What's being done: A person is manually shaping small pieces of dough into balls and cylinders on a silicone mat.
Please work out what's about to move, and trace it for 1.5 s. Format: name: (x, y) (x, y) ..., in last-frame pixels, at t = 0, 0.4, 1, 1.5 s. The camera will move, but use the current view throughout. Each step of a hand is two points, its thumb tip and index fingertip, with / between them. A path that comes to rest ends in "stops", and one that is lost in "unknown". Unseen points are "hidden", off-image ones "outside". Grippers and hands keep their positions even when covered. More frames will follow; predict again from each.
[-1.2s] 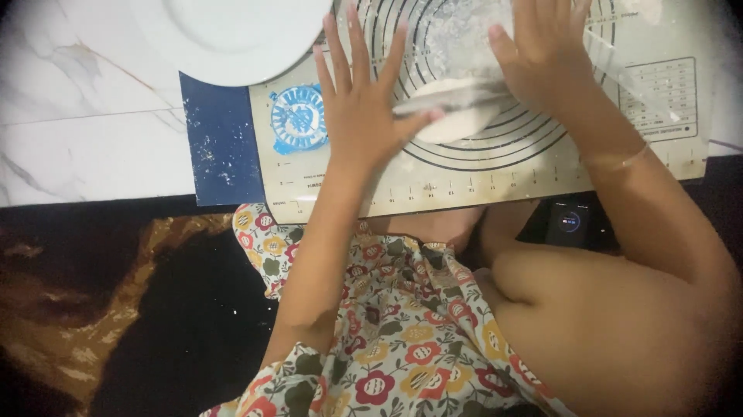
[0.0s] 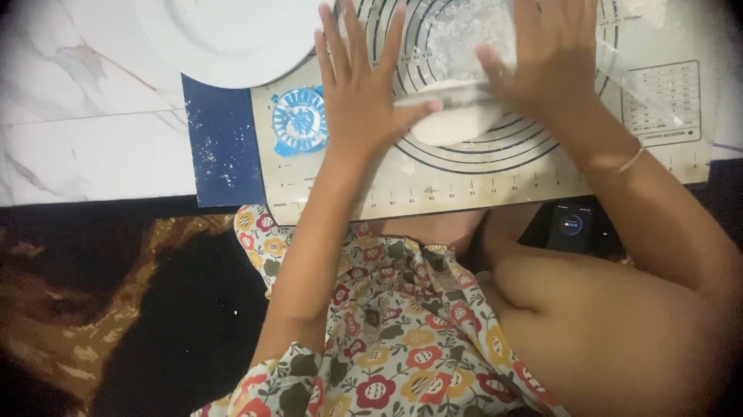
metal rolling pin: (450, 97) (454, 73) (448, 126) (585, 30)
left hand: (449, 102)/(401, 13) (443, 56)/outside (426, 166)/(402, 80) (462, 167)/(452, 76)
right hand: (482, 41)/outside (492, 2)/outside (496, 133)/(505, 106) (587, 52)/(597, 32)

